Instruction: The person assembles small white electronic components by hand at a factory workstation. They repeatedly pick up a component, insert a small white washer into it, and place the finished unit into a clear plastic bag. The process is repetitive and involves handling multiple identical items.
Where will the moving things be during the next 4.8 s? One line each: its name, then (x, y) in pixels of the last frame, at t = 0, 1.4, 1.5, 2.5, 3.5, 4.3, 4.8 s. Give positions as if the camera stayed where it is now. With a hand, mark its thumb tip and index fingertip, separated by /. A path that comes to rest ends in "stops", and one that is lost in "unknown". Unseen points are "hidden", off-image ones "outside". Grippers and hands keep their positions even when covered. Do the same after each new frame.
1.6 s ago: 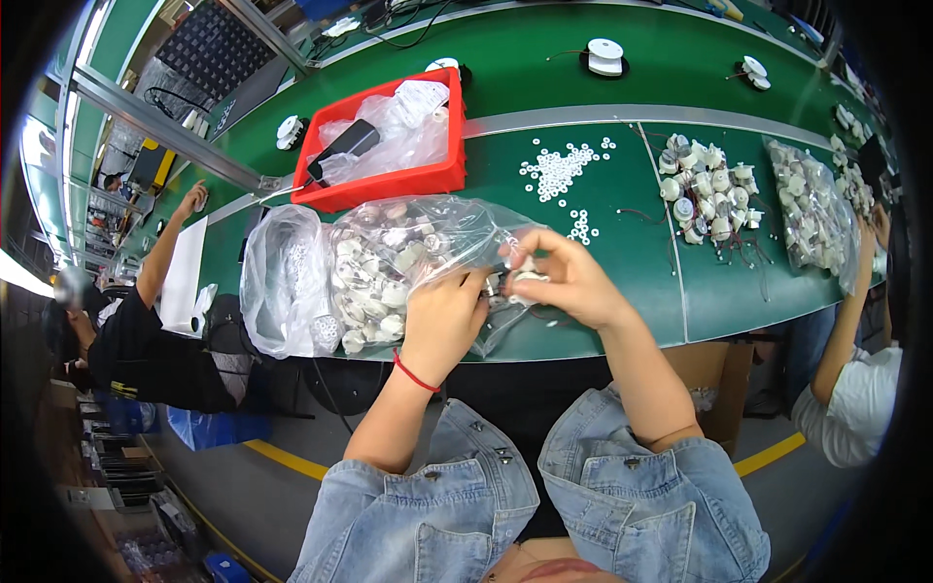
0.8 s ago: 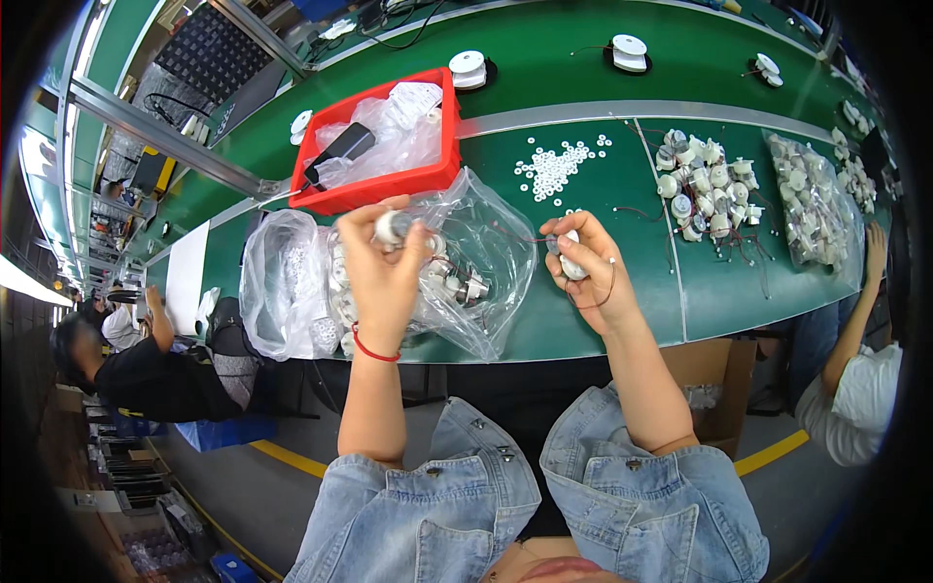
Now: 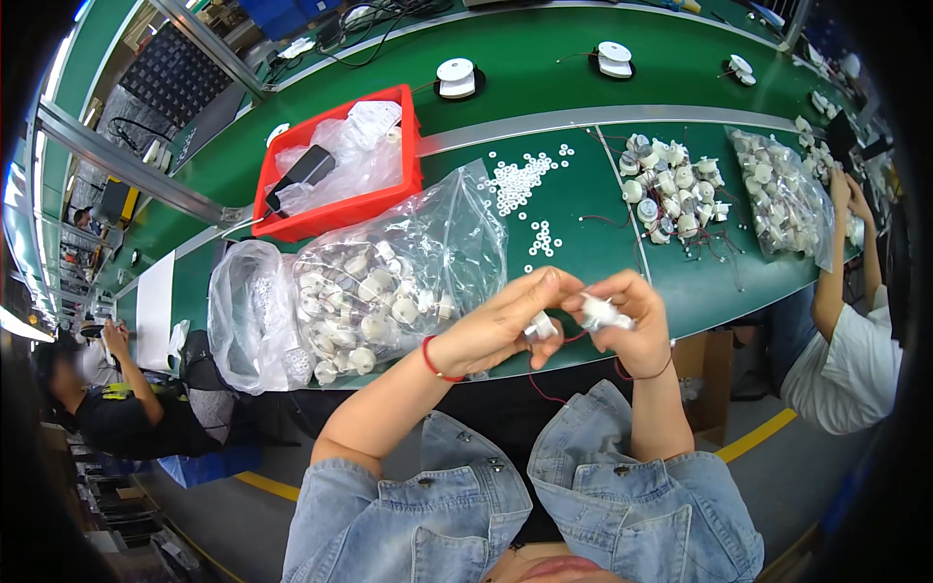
white round motor with wires: (599, 312) (565, 265) (563, 265) (581, 232) (570, 213) stops
white round motor with wires: (620, 322) (552, 292) (548, 293) (556, 292) hidden hidden hidden
left hand: (561, 275)/(579, 298) (548, 256)/(569, 265) (545, 253)/(572, 269) (558, 258)/(576, 278) (583, 277)/(588, 291) stops
right hand: (587, 334)/(587, 289) (563, 292)/(568, 245) (568, 280)/(570, 237) (599, 216)/(587, 217) (563, 198)/(574, 207) stops

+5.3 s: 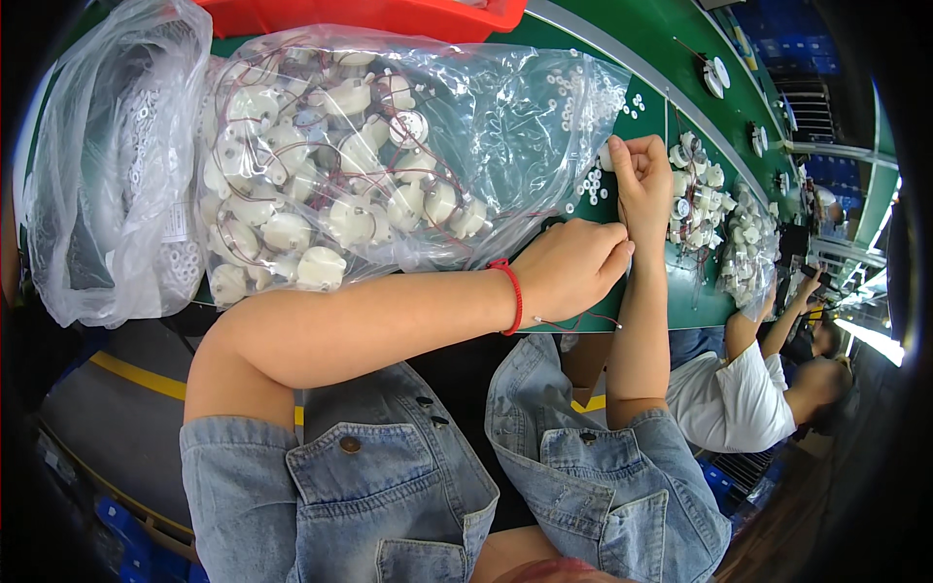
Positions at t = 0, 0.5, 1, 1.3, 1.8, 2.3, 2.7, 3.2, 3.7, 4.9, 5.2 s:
white round motor with wires: (606, 156) (608, 155) (608, 155) (613, 156) (604, 153) (650, 227) (639, 264) (628, 278) (644, 306) (632, 289) (632, 276)
small white washer: hidden hidden hidden hidden hidden (651, 239) (639, 278) (641, 300) (641, 324) (634, 299) (633, 293)
left hand: (627, 249)/(608, 256) (628, 250)/(609, 256) (627, 250)/(610, 255) (627, 249)/(609, 254) (619, 237)/(604, 252) (638, 263)/(649, 183) (620, 282)/(650, 243) (604, 291)/(629, 251) (613, 301)/(646, 265) (597, 287)/(649, 253) (608, 283)/(644, 247)
right hand: (612, 139)/(620, 157) (615, 139)/(622, 155) (610, 140)/(623, 152) (600, 147)/(619, 147) (610, 143)/(620, 146) (674, 204)/(644, 205) (663, 278)/(652, 226) (630, 293)/(636, 240) (628, 331)/(660, 261) (619, 306)/(644, 253) (626, 305)/(647, 240)

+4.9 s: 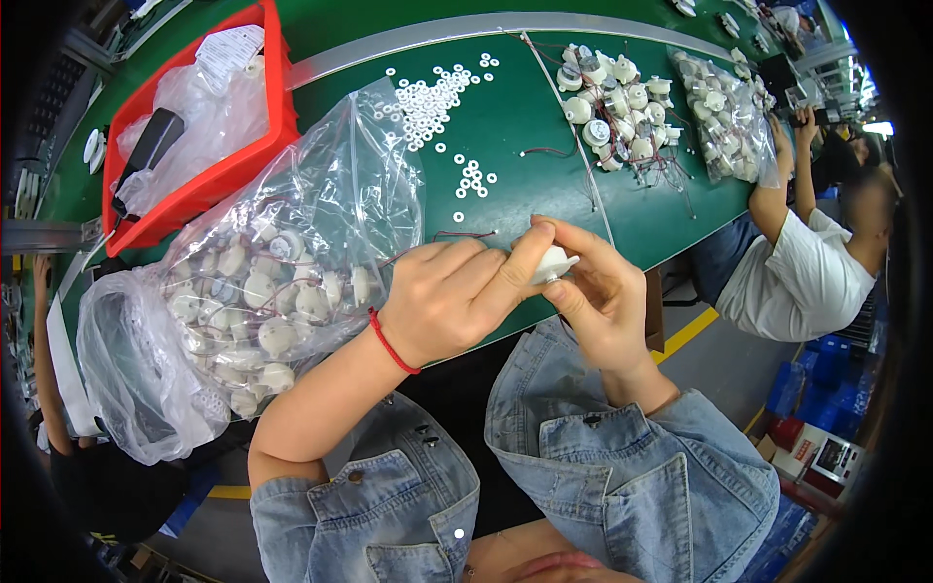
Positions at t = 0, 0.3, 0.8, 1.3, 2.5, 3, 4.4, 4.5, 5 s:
white round motor with wires: (550, 265) (541, 253) (533, 245) (655, 125) (537, 242) (659, 92) hidden hidden hidden
white round motor with wires: hidden hidden hidden (492, 269) (486, 270) (512, 258) (568, 207) (547, 193) (527, 168)
small white washer: (554, 275) (550, 269) hidden hidden (545, 228) hidden hidden hidden hidden
left hand: (521, 277)/(538, 223) (527, 270)/(533, 218) (519, 261)/(525, 214) (530, 274)/(528, 178) (537, 277)/(546, 209) (534, 262)/(538, 224) (553, 266)/(567, 284) (541, 246)/(560, 256) (532, 243)/(534, 217)
right hand: (543, 289)/(545, 221) (545, 288)/(538, 206) (536, 265)/(528, 211) (667, 130)/(645, 100) (566, 210)/(523, 240) (653, 98)/(671, 97) (559, 216)/(563, 197) (559, 188)/(547, 190) (528, 149)/(535, 163)

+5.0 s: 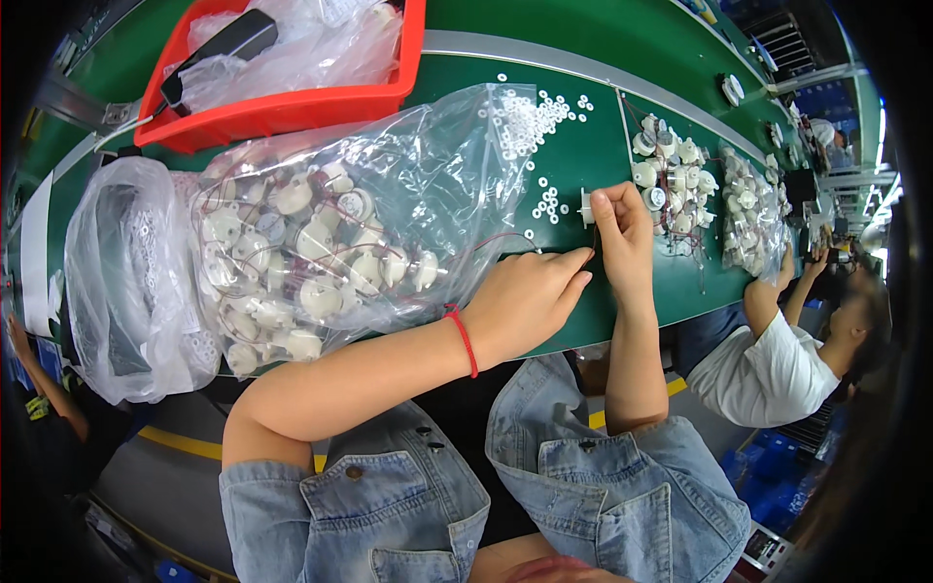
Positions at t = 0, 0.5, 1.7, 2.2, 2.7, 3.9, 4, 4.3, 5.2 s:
white round motor with wires: (589, 208) (587, 202) (587, 207) (583, 208) (581, 210) (569, 202) (569, 200) (592, 203) (609, 291)
small white washer: hidden hidden hidden hidden hidden hidden hidden (580, 199) (604, 311)
left hand: (584, 276)/(587, 254) (586, 274)/(584, 257) (584, 279)/(580, 272) (587, 279)/(578, 279) (586, 279)/(577, 279) (579, 279)/(571, 282) (580, 278)/(572, 280) (594, 262)/(579, 261) (586, 295)/(623, 255)
right hand: (597, 193)/(596, 206) (589, 182)/(597, 198) (591, 201)/(596, 201) (585, 196)/(596, 204) (583, 196)/(595, 205) (564, 206)/(582, 189) (564, 205)/(582, 189) (602, 199)/(603, 201) (593, 314)/(632, 249)

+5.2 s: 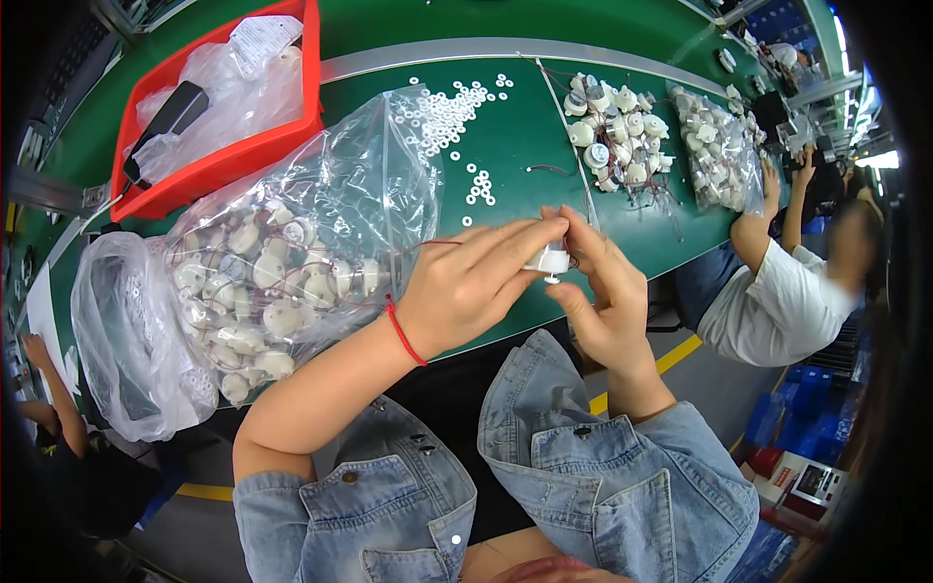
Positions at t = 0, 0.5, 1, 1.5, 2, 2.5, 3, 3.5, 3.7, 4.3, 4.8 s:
white round motor with wires: (548, 258) (545, 272) (541, 280) (540, 279) (542, 285) (539, 287) (594, 211) (644, 125) (650, 122) hidden hidden
white round motor with wires: hidden hidden hidden (473, 280) (471, 286) (478, 301) (502, 299) (522, 298) (531, 290) (531, 274) (567, 224)
small white washer: (551, 280) (548, 294) (544, 301) (544, 301) (544, 309) (545, 306) hidden hidden hidden hidden hidden
left hand: (533, 268)/(554, 218) (515, 269)/(541, 236) (518, 280)/(535, 251) (522, 278)/(528, 243) (518, 288)/(528, 256) (525, 291)/(534, 255) (542, 281)/(529, 202) (529, 272)/(546, 241) (543, 276)/(557, 251) (524, 232)/(552, 225) (535, 245)/(546, 270)
right hand: (543, 285)/(564, 210) (534, 295)/(553, 240) (535, 301)/(549, 250) (530, 298)/(546, 239) (536, 305)/(548, 243) (532, 304)/(541, 248) (580, 222)/(604, 179) (636, 122)/(649, 107) (647, 145)/(660, 125) (512, 294)/(540, 252) (546, 239)/(561, 205)

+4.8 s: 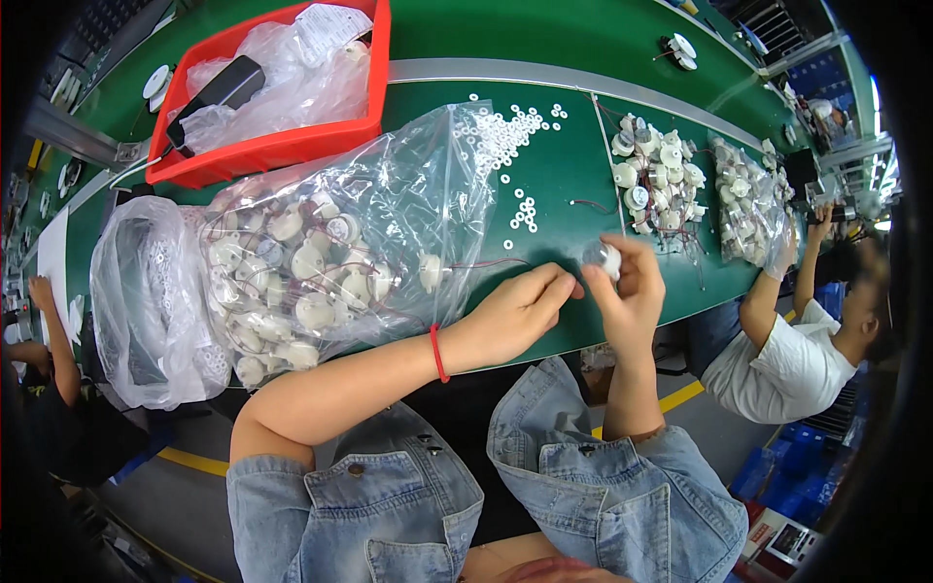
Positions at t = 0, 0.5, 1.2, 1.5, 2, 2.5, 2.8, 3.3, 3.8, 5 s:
white round motor with wires: (601, 261) (577, 266) (566, 259) (587, 240) (570, 218) (552, 192) (550, 196) (552, 198) (562, 194) (573, 272)
left hand: (569, 277)/(574, 302) (558, 291)/(551, 288) (549, 285)/(549, 274) (552, 290)/(558, 274) (556, 292)/(550, 282) (557, 278)/(554, 260) (557, 280)/(551, 268) (557, 281)/(546, 280) (556, 284)/(544, 286) (575, 297)/(585, 233)
right hand: (579, 272)/(597, 242) (578, 274)/(569, 247) (554, 280)/(567, 241) (598, 245)/(592, 219) (572, 219)/(574, 209) (551, 177)/(562, 187) (548, 175)/(564, 189) (547, 175)/(566, 190) (542, 181)/(569, 192) (602, 234)/(562, 232)

